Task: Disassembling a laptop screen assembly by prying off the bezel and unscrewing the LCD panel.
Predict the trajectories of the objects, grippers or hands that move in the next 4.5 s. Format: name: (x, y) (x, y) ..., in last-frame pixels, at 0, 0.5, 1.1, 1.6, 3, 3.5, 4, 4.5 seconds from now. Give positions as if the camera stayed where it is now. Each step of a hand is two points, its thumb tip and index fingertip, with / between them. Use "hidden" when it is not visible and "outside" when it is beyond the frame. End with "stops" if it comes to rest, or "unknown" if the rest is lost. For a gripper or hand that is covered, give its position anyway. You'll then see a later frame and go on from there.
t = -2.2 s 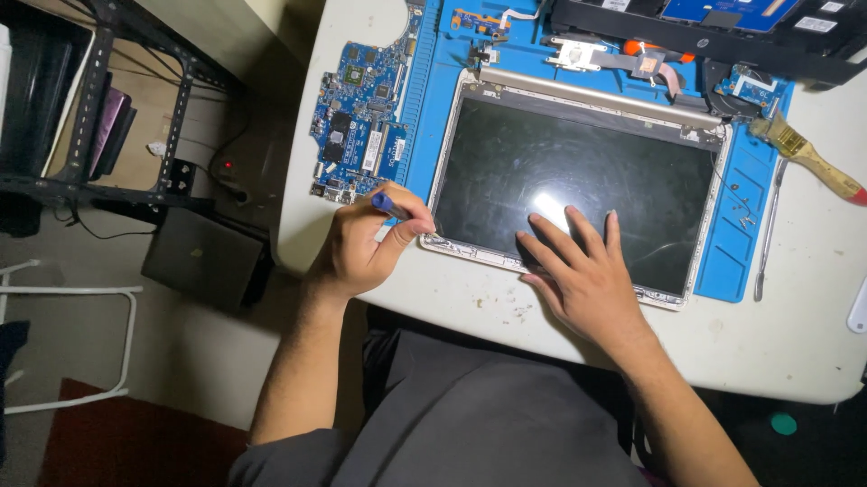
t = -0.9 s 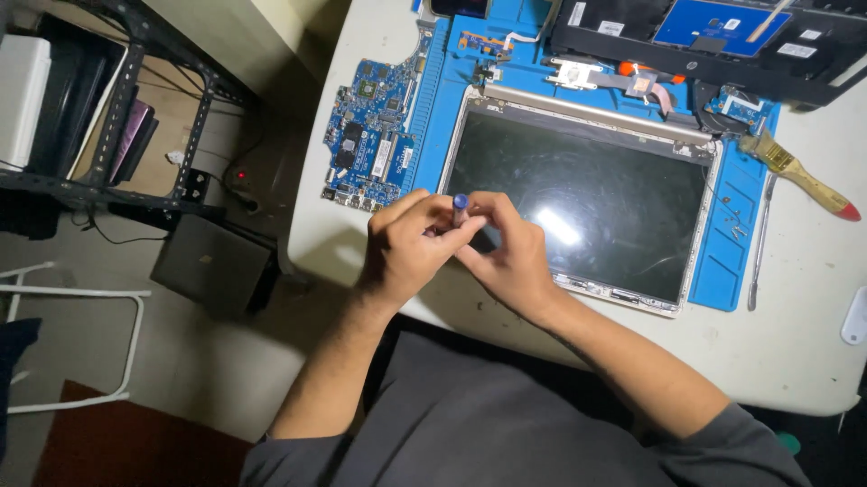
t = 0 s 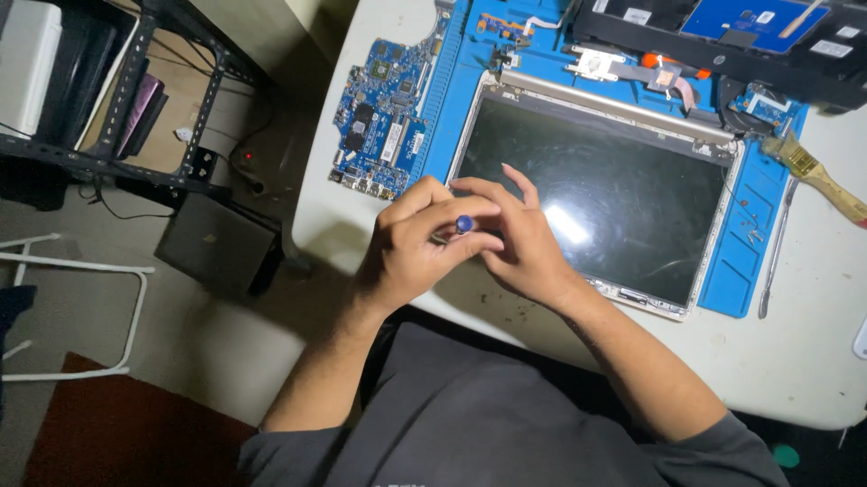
blue-capped precision screwdriver: (458, 229) (459, 223) (462, 217) (398, 197) (525, 187) (743, 247) (755, 255) (762, 313)
left hand: (496, 233)/(493, 207) (486, 229)/(462, 221) (470, 222)/(479, 204) (374, 175)/(372, 183) (523, 172)/(510, 169) (759, 262)/(755, 258) (768, 270)/(761, 269) (746, 313)/(783, 317)
right hand: (469, 232)/(458, 193) (455, 237)/(470, 164) (472, 231)/(450, 173) (529, 235)/(528, 202) (809, 250)/(805, 238) (686, 286)/(678, 279) (687, 291)/(680, 287) (691, 305)/(689, 308)

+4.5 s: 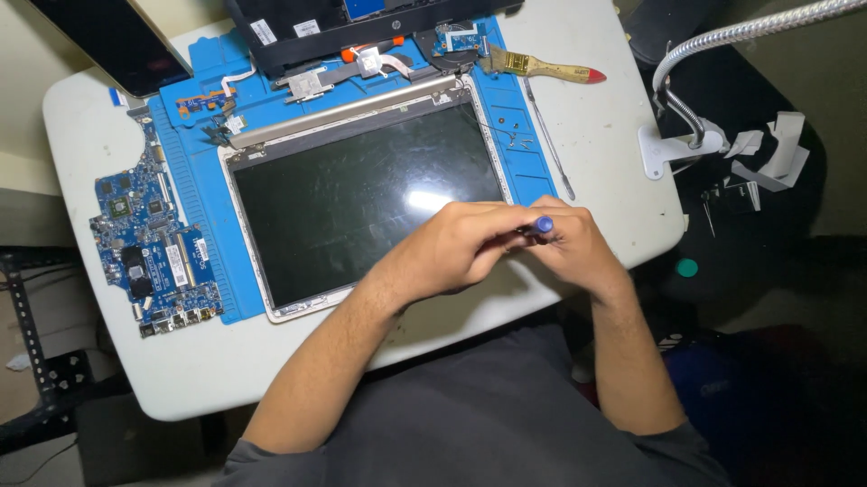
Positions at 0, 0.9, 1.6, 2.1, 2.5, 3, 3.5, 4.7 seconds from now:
blue-capped precision screwdriver: (530, 230) (559, 236) (529, 239) (538, 241) (540, 229) (404, 195) (364, 186) (113, 227)
left hand: (521, 237)/(543, 224) (552, 251)/(577, 216) (548, 241)/(538, 233) (536, 248)/(548, 236) (548, 244)/(564, 220) (387, 181)/(391, 183) (327, 172)/(331, 171) (108, 278)/(91, 291)
right hand: (514, 235)/(514, 238) (530, 233)/(566, 214) (521, 233)/(554, 210) (526, 237)/(541, 216) (526, 230)/(547, 213) (504, 230)/(507, 201) (506, 190)/(508, 188) (546, 131)/(557, 123)

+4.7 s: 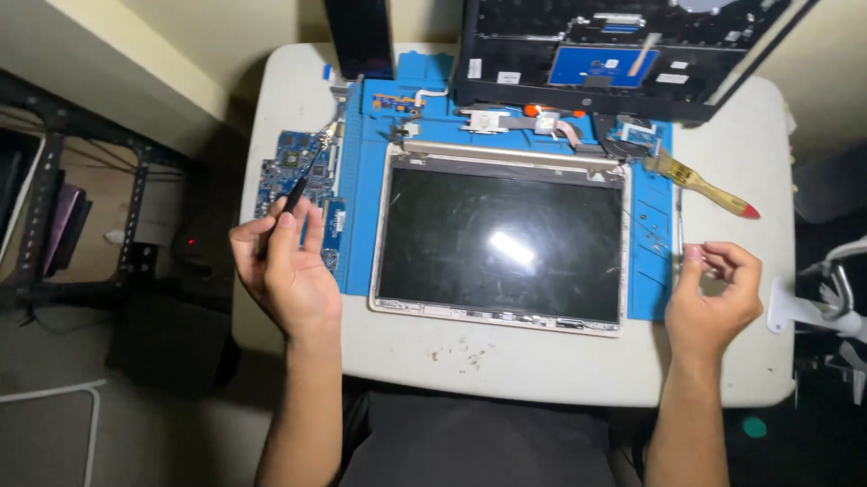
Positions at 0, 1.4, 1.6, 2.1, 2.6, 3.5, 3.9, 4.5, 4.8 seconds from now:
blue-capped precision screwdriver: (303, 180) (366, 222) stops
left hand: (287, 221)/(271, 226) (396, 286)/(398, 277) (402, 289)/(403, 281) (427, 294)/(424, 283) (432, 302)/(429, 290) (494, 322)/(493, 312) (502, 323)/(502, 314) (506, 328)/(503, 318) (509, 333)/(506, 321)
right hand: (695, 245)/(711, 243) (629, 288)/(623, 278) (638, 301)/(646, 288) (615, 324)/(628, 321) (625, 324)/(626, 328) (629, 339)/(638, 355) (628, 326)/(631, 329) (616, 310)/(617, 307) (601, 306)/(601, 308)

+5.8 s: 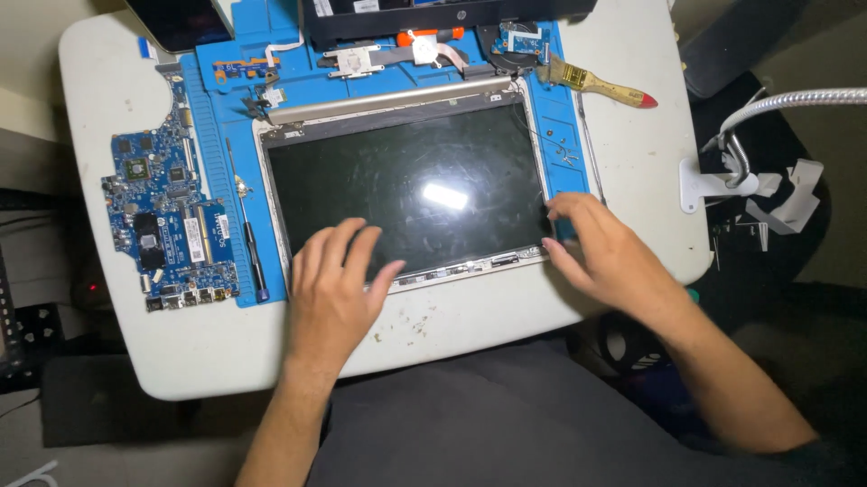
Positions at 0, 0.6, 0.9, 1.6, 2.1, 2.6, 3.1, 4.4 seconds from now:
laptop LCD panel: (408, 195) (411, 197) (412, 195) (416, 194) (419, 194) (417, 190) (416, 198) (405, 97)
left hand: (400, 264)/(376, 234) (358, 260)/(318, 226) (328, 247)/(304, 223) (294, 249)/(279, 226) (297, 255)/(285, 231) (295, 253)/(282, 232) (366, 293)/(330, 246) (262, 113)/(147, 71)
right hand: (552, 245)/(548, 218) (519, 250)/(541, 210) (531, 241)/(550, 208) (572, 219)/(577, 207) (579, 228)/(589, 211) (570, 211)/(564, 197) (557, 213)/(546, 198) (510, 181)/(505, 166)

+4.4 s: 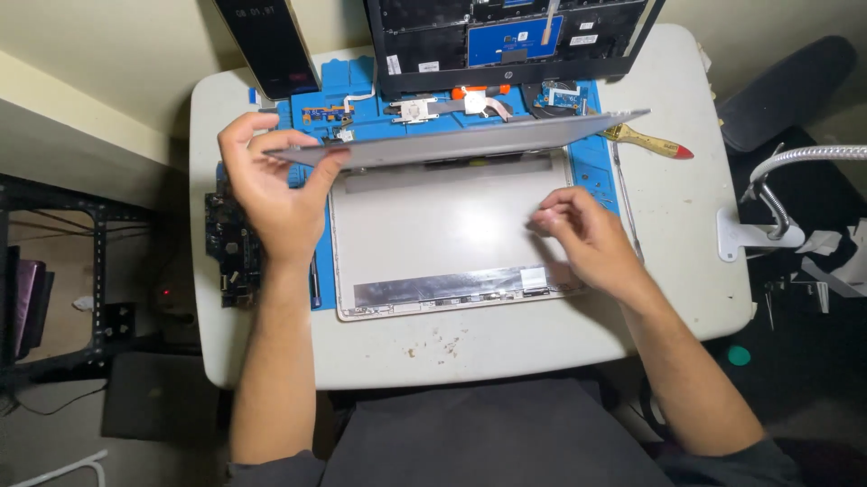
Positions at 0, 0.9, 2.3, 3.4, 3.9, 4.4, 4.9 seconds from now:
laptop LCD panel: (458, 141) (440, 87) (437, 86) (434, 94) stops
left hand: (345, 149)/(269, 116) (312, 72)/(303, 78) (314, 74)/(305, 77) (312, 78)/(304, 80) (331, 86)/(309, 87) (328, 93)/(308, 88) (323, 96)/(305, 95)
right hand: (546, 217)/(543, 204) (474, 196)/(493, 145) (478, 184)/(487, 144) (479, 164)/(482, 162) stops

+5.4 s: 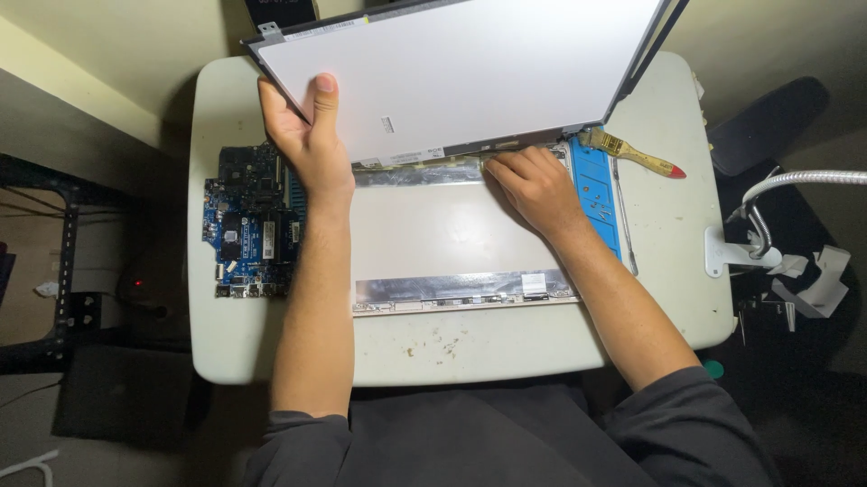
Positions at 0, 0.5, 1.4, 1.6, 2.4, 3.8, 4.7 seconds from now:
laptop LCD panel: (454, 74) (370, 28) (456, 13) outside outside (221, 30) (208, 47)
copper heat pipe heatsink: hidden (474, 111) (474, 111) (474, 111) (471, 112) (368, 94) hidden
left hand: (323, 76)/(296, 52) (208, 81)/(144, 62) outside outside outside outside outside
right hand: (494, 164)/(491, 165) (483, 178)/(505, 174) (674, 95)/(652, 78) (665, 106)/(666, 89) (518, 120)/(526, 113) (395, 94)/(403, 99) (261, 166)/(237, 166)

